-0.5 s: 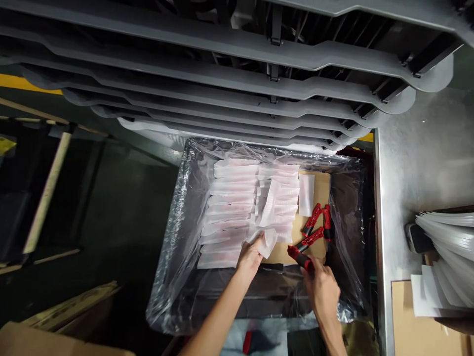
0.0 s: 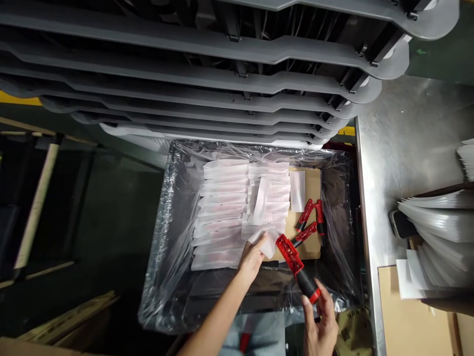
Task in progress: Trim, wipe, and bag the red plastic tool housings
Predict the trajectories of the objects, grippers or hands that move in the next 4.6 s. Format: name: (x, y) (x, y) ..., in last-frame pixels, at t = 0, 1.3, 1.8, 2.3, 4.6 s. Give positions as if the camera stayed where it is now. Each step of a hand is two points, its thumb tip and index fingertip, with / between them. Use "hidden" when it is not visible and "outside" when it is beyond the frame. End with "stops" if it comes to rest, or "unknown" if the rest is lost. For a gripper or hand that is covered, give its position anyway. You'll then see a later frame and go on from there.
red and black tool housing: (298, 269) (277, 276) hidden hidden hidden
white foam pouch: (264, 242) (283, 264) (286, 263) hidden (263, 252)
left hand: (269, 231)/(267, 231) (274, 261)/(281, 275) (284, 256)/(280, 264) (255, 230)/(255, 247) (264, 257)/(263, 257)
right hand: (304, 298)/(312, 285) (293, 244)/(288, 247) unknown

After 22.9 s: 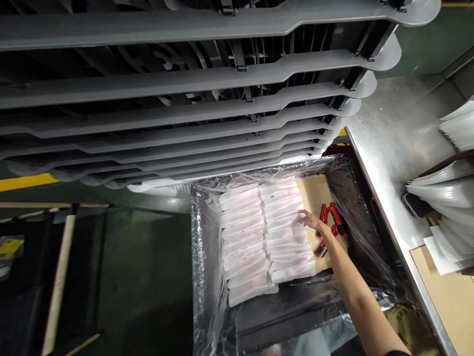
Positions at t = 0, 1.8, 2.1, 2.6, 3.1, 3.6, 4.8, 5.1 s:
white foam pouch: hidden hidden hidden (435, 240) (458, 261) (364, 267) (285, 222) (291, 221)
right hand: (301, 214)/(303, 210) (289, 263)/(289, 259) unknown

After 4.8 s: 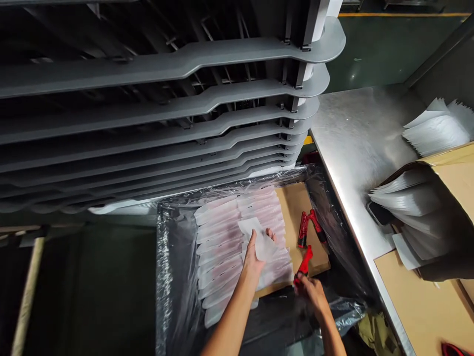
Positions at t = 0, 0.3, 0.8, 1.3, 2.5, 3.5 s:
red and black tool housing: hidden (303, 249) (291, 232) stops
white foam pouch: (258, 238) (265, 237) (274, 237) (286, 236) (274, 237) (271, 242)
left hand: (259, 232)/(263, 230) (268, 241)/(272, 232) (272, 232)/(275, 234) unknown

